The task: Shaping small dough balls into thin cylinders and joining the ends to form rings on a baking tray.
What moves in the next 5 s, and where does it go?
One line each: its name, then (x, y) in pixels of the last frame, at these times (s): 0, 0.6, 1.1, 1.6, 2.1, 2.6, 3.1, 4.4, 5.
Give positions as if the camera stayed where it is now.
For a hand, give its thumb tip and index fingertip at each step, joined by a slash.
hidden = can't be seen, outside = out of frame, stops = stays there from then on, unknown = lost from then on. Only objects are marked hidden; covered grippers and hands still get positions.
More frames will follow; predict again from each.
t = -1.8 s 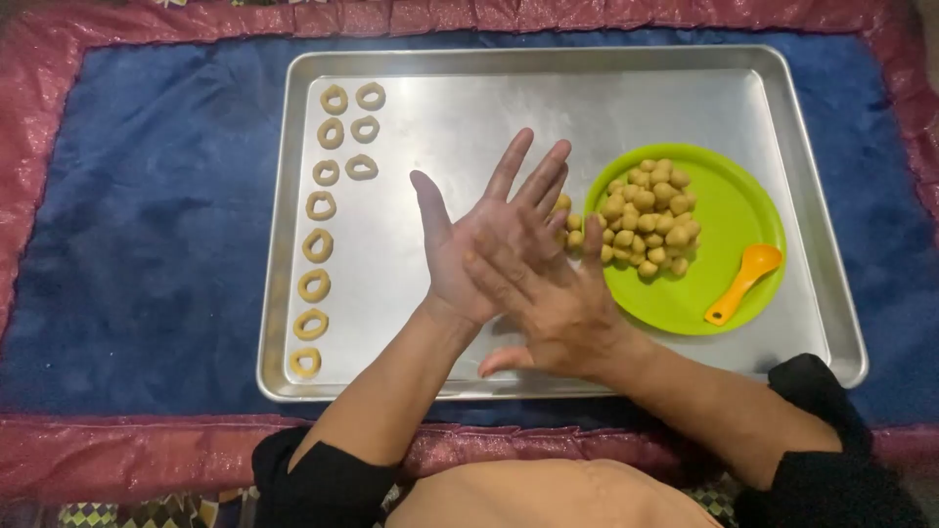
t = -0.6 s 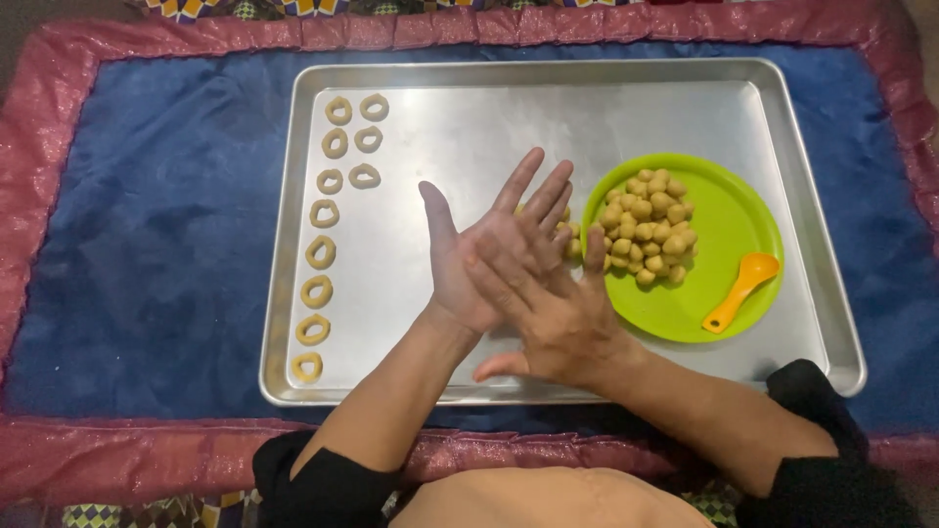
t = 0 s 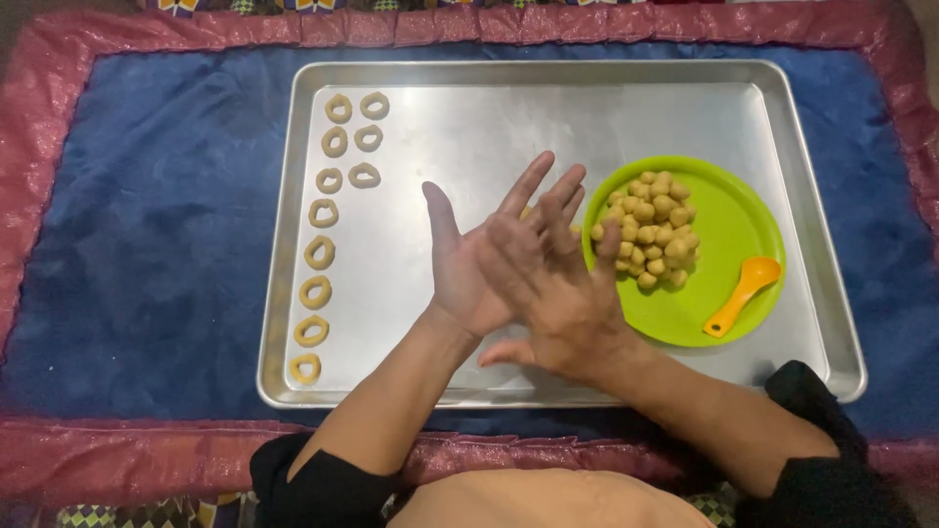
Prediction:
yellow dough piece: hidden hidden (498, 252) (506, 259) (514, 266) (498, 255) hidden (524, 252) (528, 232)
left hand: (422, 185)/(547, 156) (422, 185)/(538, 155) (418, 183)/(537, 152) (423, 181)/(537, 152) (430, 184)/(558, 164) (416, 180)/(541, 156) (420, 187)/(541, 158) (451, 188)/(567, 164) (530, 207)/(546, 203)
right hand: (469, 357)/(479, 236) (471, 378)/(474, 267) (477, 340)/(489, 226) (467, 385)/(456, 276) (488, 339)/(498, 218) (474, 335)/(485, 220) (480, 363)/(471, 254) (513, 269)/(511, 240) (520, 267)/(532, 212)

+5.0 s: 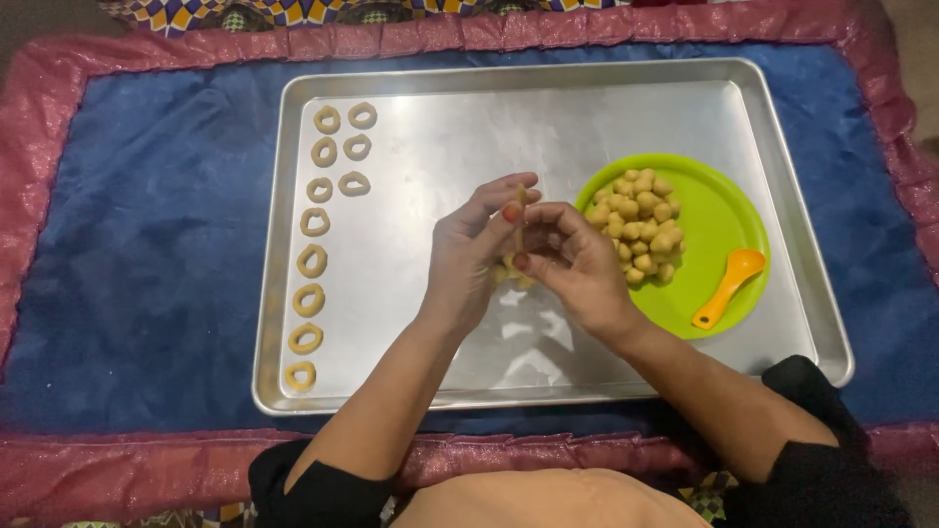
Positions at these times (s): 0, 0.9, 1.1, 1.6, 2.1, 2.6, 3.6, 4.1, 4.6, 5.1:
yellow dough piece: (518, 230) (541, 217) (536, 227) (418, 214) (361, 228) (356, 210) stops
yellow dough piece: hidden hidden hidden hidden hidden hidden (496, 247) (524, 231) (509, 234) (513, 242)
left hand: (518, 203)/(533, 200) (529, 220)/(526, 209) (528, 225)/(531, 210) (400, 222)/(396, 199) (345, 229)/(333, 216) (322, 215)/(320, 205) (442, 173)/(492, 134) (417, 184)/(528, 137) (426, 180)/(543, 146) (426, 185)/(539, 149)
right hand: (510, 263)/(521, 210) (559, 203)/(559, 193) (536, 220)/(545, 203) (417, 210)/(415, 199) (356, 222)/(361, 219) (364, 209)/(359, 208) (494, 277)/(490, 236) (500, 311)/(527, 194) (485, 318)/(498, 208) (486, 383)/(480, 271)

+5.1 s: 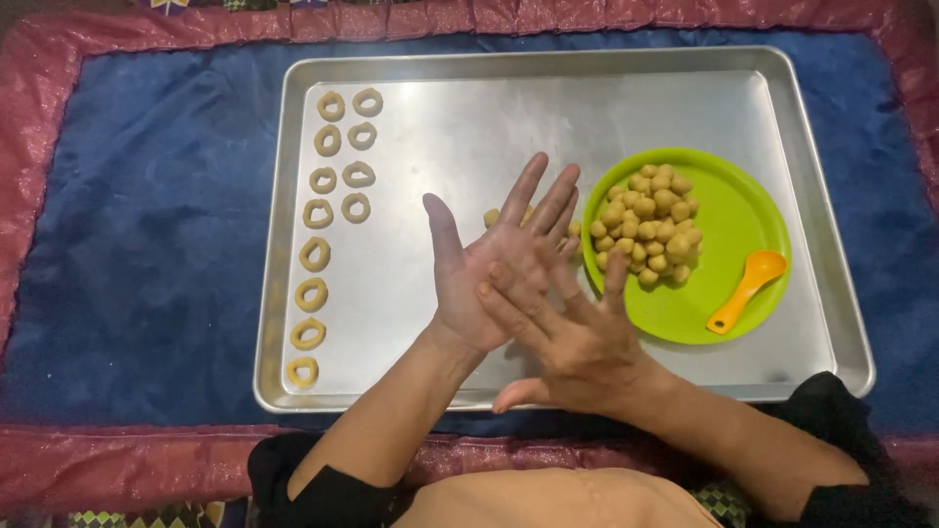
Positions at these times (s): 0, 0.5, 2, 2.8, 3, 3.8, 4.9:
yellow dough piece: (515, 257) (520, 266) hidden hidden (518, 273) (524, 276) hidden
left hand: (423, 197)/(545, 156) (419, 197)/(565, 166) (423, 188)/(546, 159) (422, 191)/(544, 161) (424, 189)/(554, 161) (430, 189)/(561, 170) (429, 188)/(552, 165)
right hand: (485, 405)/(481, 286) (503, 339)/(535, 204) (477, 390)/(465, 283) (491, 390)/(473, 282) (519, 336)/(524, 208) (510, 332)/(518, 209) (476, 391)/(468, 280)

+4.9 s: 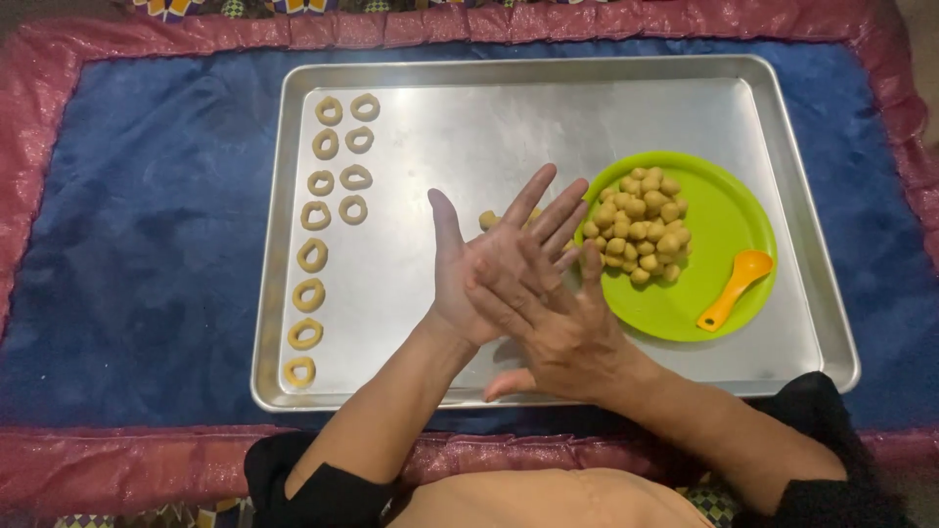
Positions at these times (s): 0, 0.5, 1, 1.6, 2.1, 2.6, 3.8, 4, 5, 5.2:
yellow dough piece: hidden (526, 271) (518, 246) (509, 215) (535, 222) (563, 222) (474, 227) (404, 246) (350, 260) (350, 245)
left hand: (428, 190)/(549, 167) (437, 191)/(574, 174) (563, 240)/(577, 243) (506, 196)/(514, 189) (509, 206)/(518, 190) (533, 220)/(526, 201) (457, 256)/(444, 234) (380, 273)/(367, 254) (317, 278)/(328, 278) (322, 281)/(328, 268)
right hand: (474, 391)/(466, 281) (544, 295)/(556, 180) (567, 240)/(566, 222) (551, 256)/(557, 229) (542, 253)/(547, 231) (599, 219)/(601, 199) (465, 242)/(472, 225) (395, 263)/(396, 248) (337, 256)/(343, 256) (401, 238)/(406, 239)

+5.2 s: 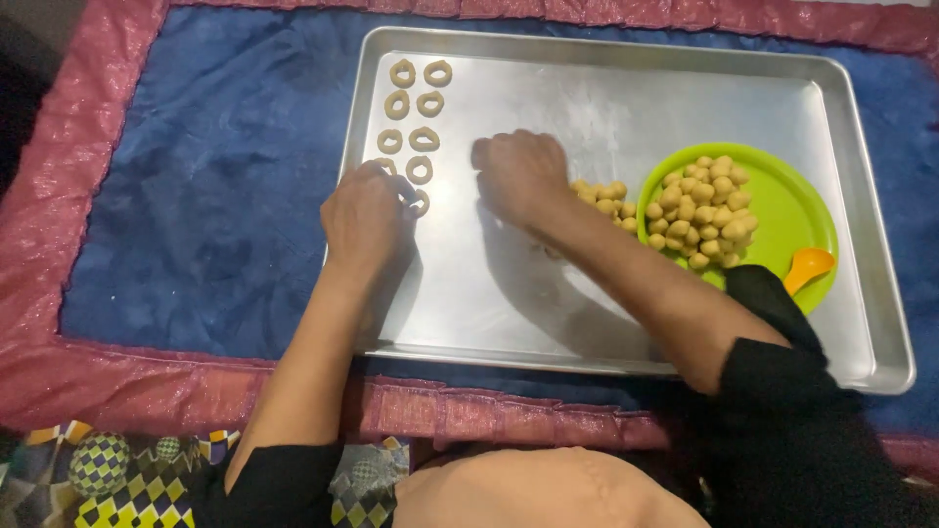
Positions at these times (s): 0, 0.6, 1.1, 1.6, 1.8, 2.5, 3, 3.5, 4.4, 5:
yellow dough piece: hidden (629, 173) (583, 195) (608, 183) (618, 178) hidden hidden (625, 181) (587, 179) (605, 191)
left hand: (405, 209)/(411, 197) (571, 112)/(599, 89) (512, 101)/(603, 48) (527, 106)/(631, 65) (536, 104)/(642, 79) (537, 107)/(647, 85) (531, 106)/(647, 82) (538, 100)/(666, 90) (534, 102)/(644, 87) (535, 105)/(661, 83)
right hand: (484, 174)/(487, 177) (631, 176)/(631, 158) (578, 324)/(571, 204) (579, 292)/(589, 181) (585, 253)/(610, 146) (580, 289)/(583, 183) (565, 294)/(572, 187) (604, 246)/(619, 135) (567, 284)/(576, 176) (559, 322)/(554, 215)

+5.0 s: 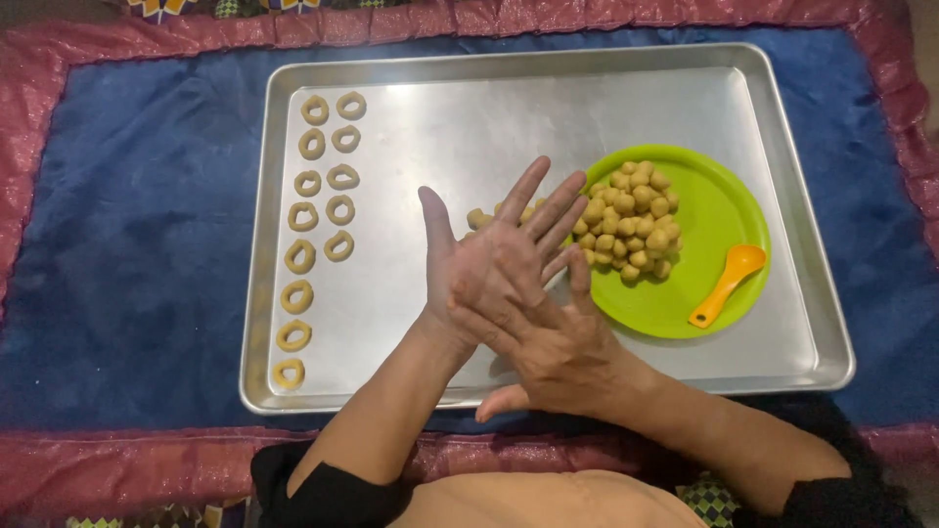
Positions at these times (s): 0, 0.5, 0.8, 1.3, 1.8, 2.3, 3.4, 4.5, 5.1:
yellow dough piece: (500, 272) (518, 282) (482, 264) (486, 264) (491, 264) hidden (529, 223) (546, 232) (365, 272)
left hand: (424, 181)/(545, 157) (432, 183)/(570, 167) (429, 183)/(551, 163) (440, 186)/(561, 166) (432, 185)/(558, 166) (434, 183)/(560, 161) (521, 204)/(524, 191) (535, 229)/(542, 213) (353, 274)/(345, 259)
right hand: (466, 414)/(450, 302) (501, 330)/(525, 197) (476, 358)/(477, 245) (476, 377)/(463, 269) (475, 357)/(485, 234) (470, 368)/(468, 255) (535, 262)/(542, 215) (543, 231)/(556, 211) (365, 262)/(377, 254)

